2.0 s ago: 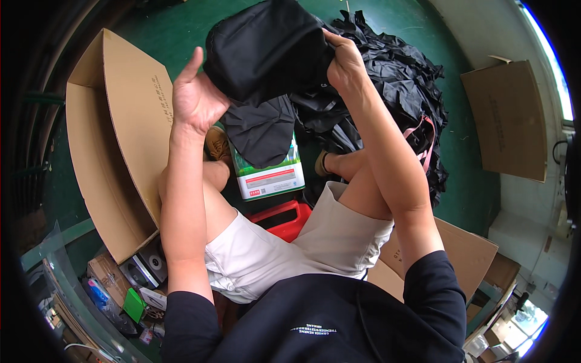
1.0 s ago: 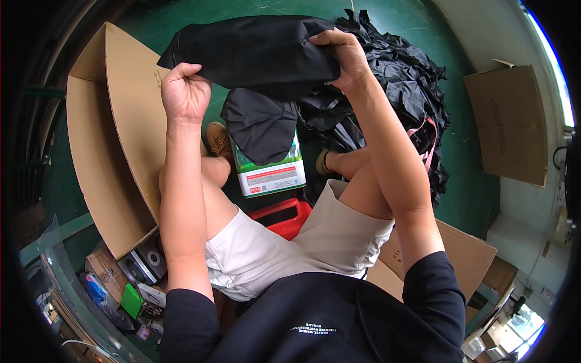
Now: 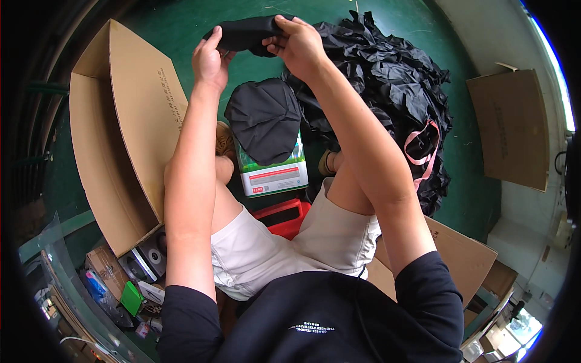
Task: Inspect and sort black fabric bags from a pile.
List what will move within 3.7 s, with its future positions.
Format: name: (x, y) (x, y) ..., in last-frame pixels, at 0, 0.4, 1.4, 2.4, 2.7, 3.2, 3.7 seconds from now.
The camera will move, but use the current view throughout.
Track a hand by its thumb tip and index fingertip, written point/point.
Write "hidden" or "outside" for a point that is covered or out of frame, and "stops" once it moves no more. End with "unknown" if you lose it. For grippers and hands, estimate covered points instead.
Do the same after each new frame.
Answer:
black fabric bag: (250, 34) (257, 105) (268, 120) (270, 126) stops
black fabric bag: hidden hidden hidden hidden hidden (364, 117) (320, 68)
left hand: (221, 29)/(224, 33) (239, 118)/(243, 124) (248, 150)/(248, 158) (278, 103)/(268, 93) (273, 106)/(264, 94) (267, 106)/(258, 95) (294, 73)/(293, 87)
right hand: (279, 19)/(278, 26) (273, 125)/(276, 124) (283, 156)/(283, 161) (374, 113)/(377, 117) (365, 124)/(369, 126) (370, 115)/(372, 112) (339, 61)/(340, 55)

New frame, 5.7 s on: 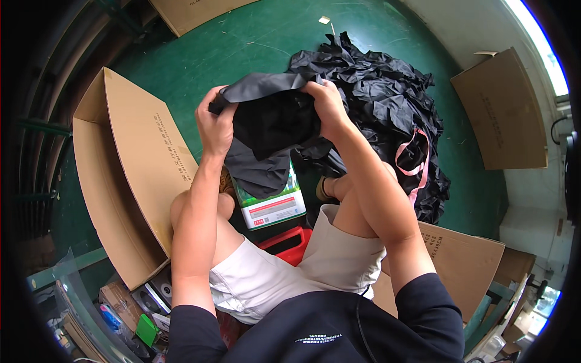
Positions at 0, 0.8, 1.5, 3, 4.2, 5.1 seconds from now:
black fabric bag: (271, 111) (264, 131) (244, 108) (242, 112) (243, 97) (244, 141)
left hand: (238, 97)/(233, 87) (196, 97)/(232, 97) (171, 93)/(197, 75) (190, 89)/(205, 79) (222, 101)/(223, 103) (231, 133)/(230, 137)
right hand: (302, 87)/(296, 86) (323, 98)/(299, 87) (320, 80)/(300, 56) (288, 84)/(284, 59) (266, 101)/(264, 94) (256, 127)/(262, 111)

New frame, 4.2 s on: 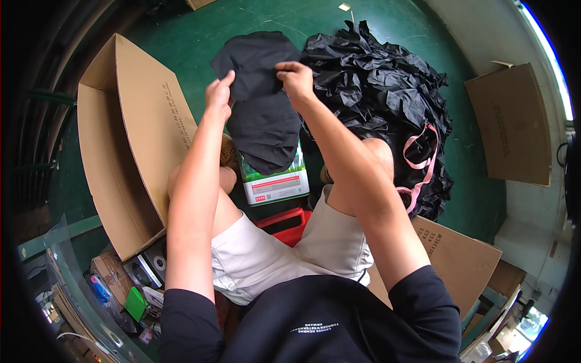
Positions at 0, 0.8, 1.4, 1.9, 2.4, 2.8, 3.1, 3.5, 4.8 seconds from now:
black fabric bag: (256, 65) (251, 111) (251, 112) (259, 131) stops
left hand: (231, 70)/(232, 73) (238, 105)/(235, 109) (238, 124)/(239, 132) (247, 149)/(243, 157) (251, 156)/(241, 160) (281, 172)/(264, 148) (285, 174)/(265, 153) (296, 178)/(270, 154) (259, 65)/(254, 57)
right hand: (278, 75)/(276, 67) (264, 100)/(272, 85) (276, 119)/(274, 107) (286, 142)/(281, 132) (286, 151)/(287, 149) (303, 132)/(302, 128) (352, 94)/(349, 94) (376, 124)/(380, 115) (293, 66)/(289, 42)

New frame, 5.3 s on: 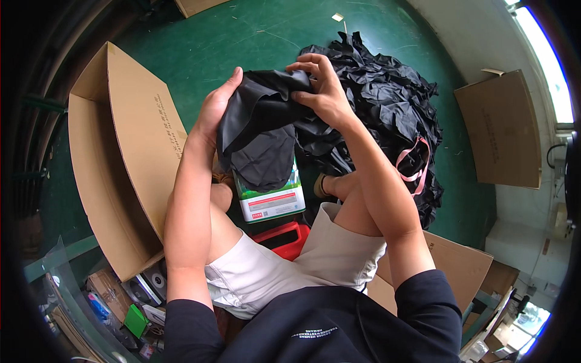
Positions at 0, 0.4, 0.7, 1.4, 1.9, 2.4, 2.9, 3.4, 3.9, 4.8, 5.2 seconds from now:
black fabric bag: (259, 104) (247, 132) (244, 127) (295, 110) (294, 118) (286, 119) (310, 117) (267, 111) (267, 97) (275, 110) (262, 107)
left hand: (241, 68)/(264, 85) (236, 73)/(261, 89) (234, 73)/(260, 89) (286, 122)/(269, 85) (259, 89)/(270, 84) (244, 83)/(264, 89) (262, 98)/(263, 97) (194, 74)/(211, 69) (190, 74)/(210, 63) (201, 74)/(225, 71) (195, 75)/(221, 68)
right hand: (293, 98)/(300, 62) (271, 125)/(272, 74) (275, 118)/(267, 86) (307, 77)/(297, 76) (317, 76)/(307, 75) (332, 75)/(314, 83) (350, 63)/(332, 65) (331, 128)/(307, 112) (326, 74)/(315, 76) (342, 97)/(319, 87) (312, 102)/(301, 100)

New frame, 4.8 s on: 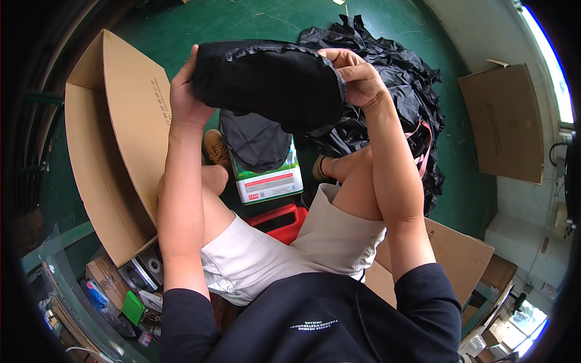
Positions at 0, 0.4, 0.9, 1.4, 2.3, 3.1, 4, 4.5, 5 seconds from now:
black fabric bag: (268, 83) (256, 83) (289, 59) (265, 73) (235, 84) (249, 84) (270, 83) (244, 72) (253, 115)
left hand: (193, 51)/(217, 46) (188, 52)/(213, 43) (225, 60)/(242, 43) (218, 56)/(233, 50) (203, 56)/(222, 51) (203, 57)/(217, 51) (248, 61)/(248, 64) (228, 77)/(220, 86) (231, 131)/(228, 139)
right hand: (338, 71)/(315, 61) (309, 79)/(298, 77) (346, 37)/(329, 35) (325, 36)/(307, 36) (281, 70)/(266, 93) (289, 58)/(293, 37) (289, 58)/(287, 50) (270, 77)/(268, 70) (271, 127)/(273, 121)

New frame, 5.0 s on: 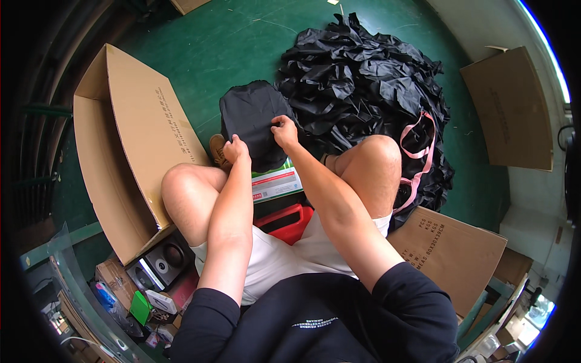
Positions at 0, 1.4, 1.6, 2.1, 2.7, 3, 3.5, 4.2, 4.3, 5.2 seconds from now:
black fabric bag: (254, 116) (262, 124) (254, 124) (255, 127) (264, 132) stops
black fabric bag: hidden hidden hidden hidden hidden hidden (376, 139) (382, 70) (356, 51) (254, 41)
left hand: (235, 133)/(233, 142) (233, 131)/(228, 138) (239, 137)/(230, 144) (244, 155)/(236, 159) (278, 165)/(269, 154) (272, 159)/(264, 155) (280, 168)/(275, 162) (294, 125)/(290, 134) (280, 87)/(291, 99) (269, 76)/(270, 40)
right hand: (274, 127)/(275, 121) (279, 134)/(277, 136) (279, 137)/(277, 139) (279, 151)/(280, 149) (384, 97)/(382, 96) (372, 144)/(370, 143) (378, 147)/(386, 135) (397, 112)/(399, 103) (375, 115)/(377, 106) (268, 72)/(275, 45)

